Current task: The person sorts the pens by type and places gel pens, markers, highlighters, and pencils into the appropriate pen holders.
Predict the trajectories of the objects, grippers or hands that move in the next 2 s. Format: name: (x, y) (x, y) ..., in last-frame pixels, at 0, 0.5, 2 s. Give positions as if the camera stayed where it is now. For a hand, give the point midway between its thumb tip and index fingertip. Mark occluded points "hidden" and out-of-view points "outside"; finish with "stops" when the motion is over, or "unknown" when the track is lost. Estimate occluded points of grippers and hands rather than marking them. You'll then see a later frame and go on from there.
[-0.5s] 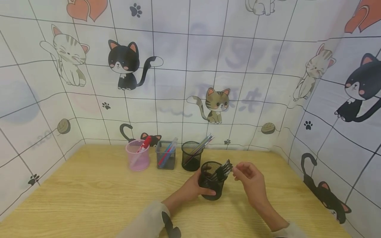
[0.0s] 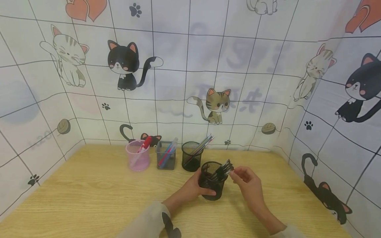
black mesh pen holder with black gel pens: (213, 180) (215, 176) (220, 157)
left hand: (215, 179) (213, 175) (218, 159)
right hand: (234, 172) (231, 172) (234, 158)

